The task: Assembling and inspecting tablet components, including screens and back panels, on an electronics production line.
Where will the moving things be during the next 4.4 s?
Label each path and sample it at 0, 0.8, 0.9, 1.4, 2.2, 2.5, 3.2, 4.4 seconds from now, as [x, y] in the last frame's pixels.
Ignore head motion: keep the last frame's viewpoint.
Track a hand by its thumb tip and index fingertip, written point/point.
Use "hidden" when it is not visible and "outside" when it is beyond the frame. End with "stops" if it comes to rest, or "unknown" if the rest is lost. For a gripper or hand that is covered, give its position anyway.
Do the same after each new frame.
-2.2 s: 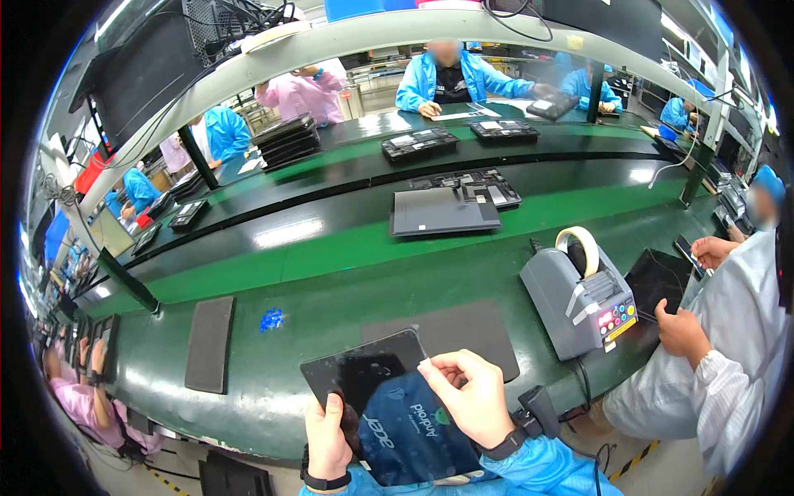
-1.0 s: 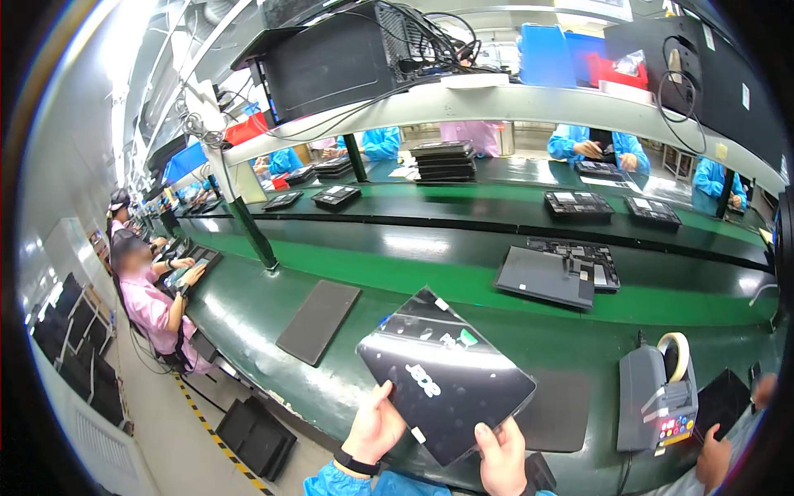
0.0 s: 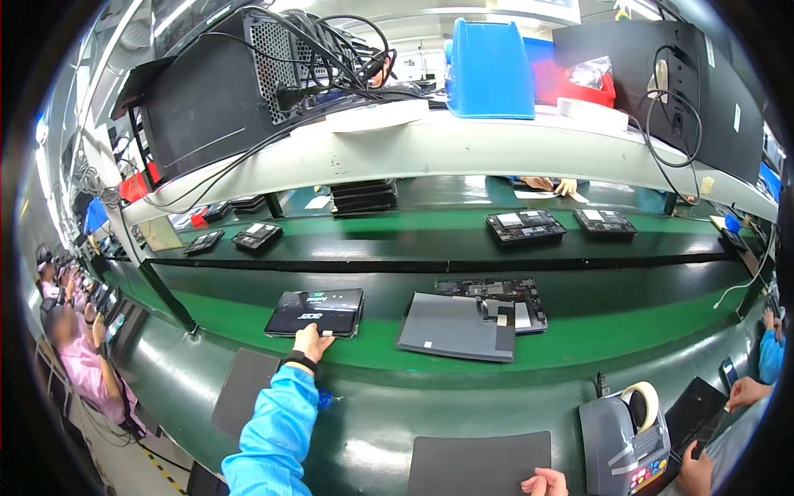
Acer tablet with black screen: [315, 312] [266, 327] stops
tablet screen panel with silver back: [457, 327] [440, 330] [441, 331] [439, 408] outside outside outside outside
tablet back housing with circuit board: [499, 303] [476, 301] [474, 299] [475, 354] [484, 450] stops
left hand: [314, 322]/[321, 324] [395, 323]/[399, 326] [393, 327]/[398, 328] [373, 402]/[381, 395] outside outside/[366, 495] [404, 452]/[396, 455] [412, 456]/[408, 452]
right hand: [541, 479]/[540, 469] [515, 312]/[522, 323] [505, 312]/[516, 326] [533, 367]/[534, 376] outside [500, 495]/[490, 490] [501, 485]/[490, 478] [501, 485]/[488, 480]

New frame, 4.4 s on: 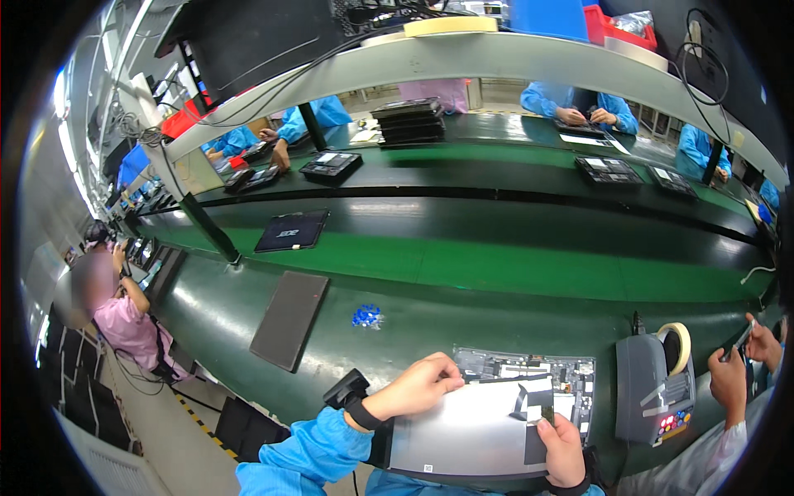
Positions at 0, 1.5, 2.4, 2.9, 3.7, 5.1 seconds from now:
tablet screen panel with silver back: [469, 428] [462, 372] [521, 400] [518, 400] [520, 408] [502, 444]
left hand: [460, 383]/[456, 379] [471, 302]/[491, 325] [432, 355]/[428, 362] [453, 391]/[444, 397] [452, 402]/[430, 402] [443, 424]/[427, 396]
right hand: [543, 424]/[531, 417] [466, 434]/[438, 442] [595, 400]/[587, 400] [591, 404]/[603, 397] [594, 397]/[601, 396] [596, 458]/[611, 449]

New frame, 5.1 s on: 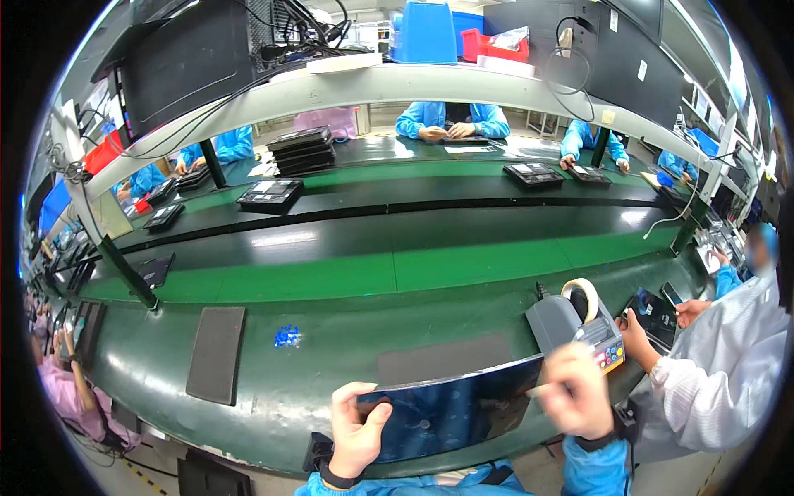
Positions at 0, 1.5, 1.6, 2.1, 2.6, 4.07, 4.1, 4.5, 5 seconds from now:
tablet screen panel with silver back: [449, 412] [417, 403] [428, 383] [446, 364] [419, 387] [431, 401] [430, 401] [424, 400] [360, 294]
left hand: [388, 408]/[365, 385] [359, 393]/[336, 372] [354, 375]/[330, 355] [359, 402]/[345, 386] [377, 384]/[378, 380] [397, 393]/[395, 380] [397, 392]/[395, 380] [394, 395]/[391, 381] [318, 291]/[338, 285]
right hand: [539, 391]/[551, 381] [454, 400]/[454, 392] [457, 459]/[458, 461] [481, 373]/[478, 356] [536, 387]/[527, 396] [485, 346]/[473, 355] [485, 345]/[472, 354] [469, 350]/[468, 353] [531, 365]/[516, 372]

